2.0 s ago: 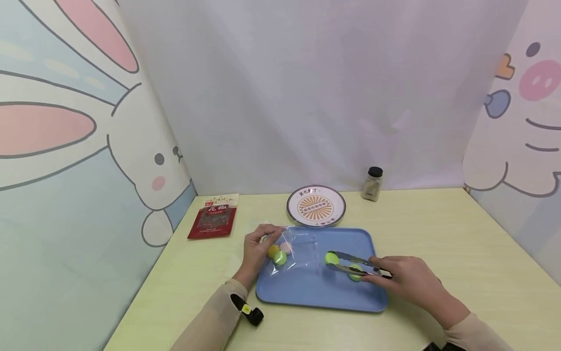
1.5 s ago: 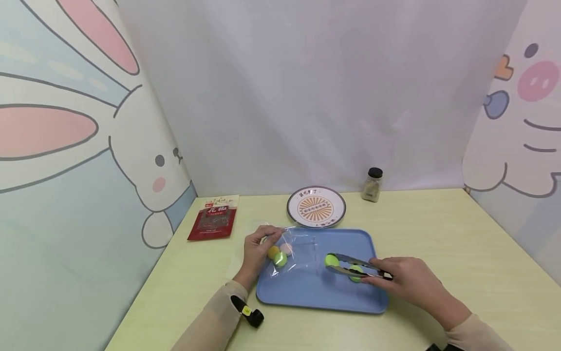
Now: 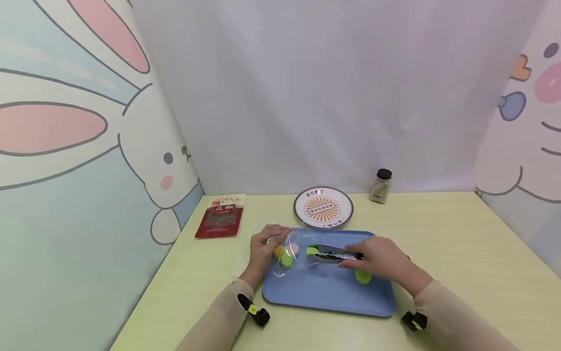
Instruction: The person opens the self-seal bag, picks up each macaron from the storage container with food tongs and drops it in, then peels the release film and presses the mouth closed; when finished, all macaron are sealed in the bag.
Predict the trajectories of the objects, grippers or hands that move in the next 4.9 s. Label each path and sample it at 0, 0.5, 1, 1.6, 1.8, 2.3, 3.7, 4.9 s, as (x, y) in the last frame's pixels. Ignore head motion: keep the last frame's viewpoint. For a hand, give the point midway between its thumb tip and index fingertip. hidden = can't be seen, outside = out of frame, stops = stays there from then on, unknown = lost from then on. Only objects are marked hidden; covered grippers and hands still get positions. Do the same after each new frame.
metal food tongs with black handles: (337, 254) (306, 248) (298, 247) (305, 249) (314, 248) (354, 252) (394, 275) (394, 274)
green macaron: (313, 252) (286, 247) (282, 250) (278, 253) stops
right hand: (347, 266) (319, 258) (309, 257) (310, 257) (318, 256) (361, 268) (402, 288) (402, 286)

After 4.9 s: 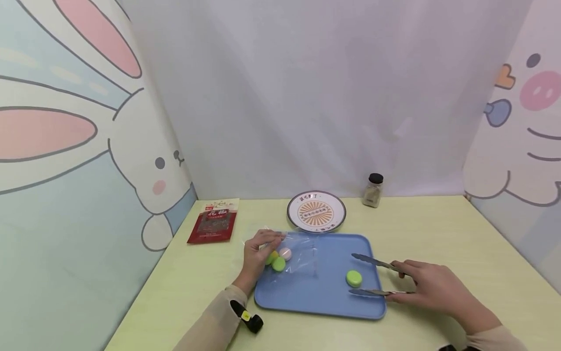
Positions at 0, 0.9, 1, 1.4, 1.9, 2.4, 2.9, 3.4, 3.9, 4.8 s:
metal food tongs with black handles: (386, 278) (386, 277) (386, 279) (377, 280) (372, 271) (338, 255) (329, 241) (322, 245) (320, 247) (327, 244)
green macaron: (354, 279) (354, 279) (354, 279) (349, 275) (343, 261) (313, 251) (308, 240) (295, 264) stops
right hand: (394, 289) (393, 288) (394, 291) (390, 296) (382, 286) (350, 268) (344, 252) (334, 258) (334, 258) (339, 255)

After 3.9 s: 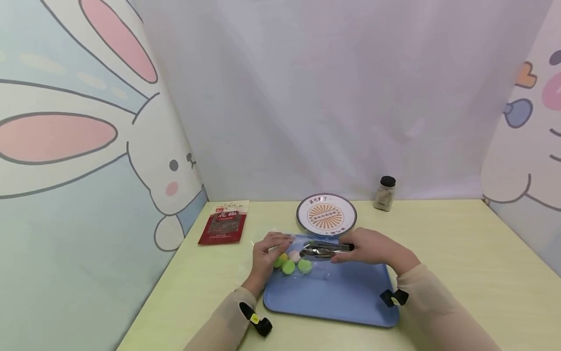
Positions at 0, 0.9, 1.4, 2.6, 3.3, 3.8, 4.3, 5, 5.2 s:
metal food tongs with black handles: (328, 251) (336, 246) (353, 241) hidden (405, 249) stops
clear self-seal bag with macarons: (295, 258) (295, 258) (295, 258) (297, 260) (298, 261) (299, 262) (297, 260) (293, 247) (295, 236)
green macaron: (304, 265) (304, 265) (305, 265) (304, 265) (304, 265) (304, 264) (305, 265) (312, 254) (316, 239)
left hand: (289, 245) (289, 245) (289, 246) (305, 237) (312, 244) (314, 253) (310, 240) (279, 205) (269, 196)
right hand: (343, 262) (348, 260) (364, 252) unknown

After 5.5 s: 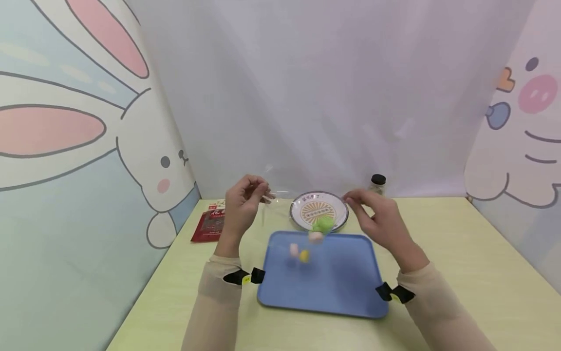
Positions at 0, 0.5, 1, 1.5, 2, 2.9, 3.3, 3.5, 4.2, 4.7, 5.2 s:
clear self-seal bag with macarons: (306, 229) (315, 227) (320, 224) (316, 222) (326, 229) (328, 235) (324, 235) (321, 240) (322, 253) (321, 253) (320, 247)
left hand: (265, 187) (277, 196) (281, 196) (277, 193) (296, 198) (295, 209) (296, 207) (300, 207) (299, 220) (295, 227) (305, 219)
right hand: (349, 203) (354, 189) (361, 189) (360, 186) (356, 192) (362, 198) (356, 190) (321, 200) (297, 216) (299, 215) (306, 210)

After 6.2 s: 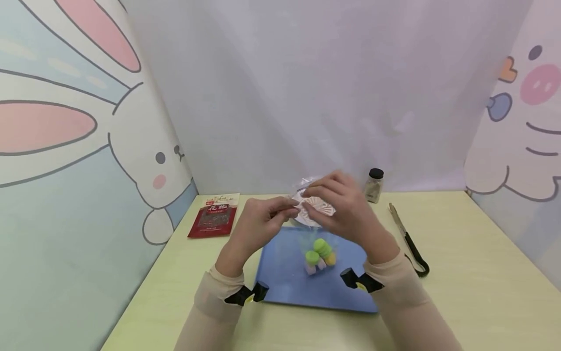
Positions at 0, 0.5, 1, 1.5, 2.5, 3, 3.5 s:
clear self-seal bag with macarons: (309, 237) (308, 240) (309, 237) (309, 239) (310, 240) (291, 240) (249, 235)
thin clear release film strip: hidden hidden hidden hidden (306, 198) (316, 185) (324, 200)
left hand: (299, 212) (298, 214) (300, 215) (299, 219) (297, 218) (275, 209) (229, 196)
right hand: (307, 201) (292, 207) (303, 202) (295, 210) (319, 193) (343, 180) (346, 204)

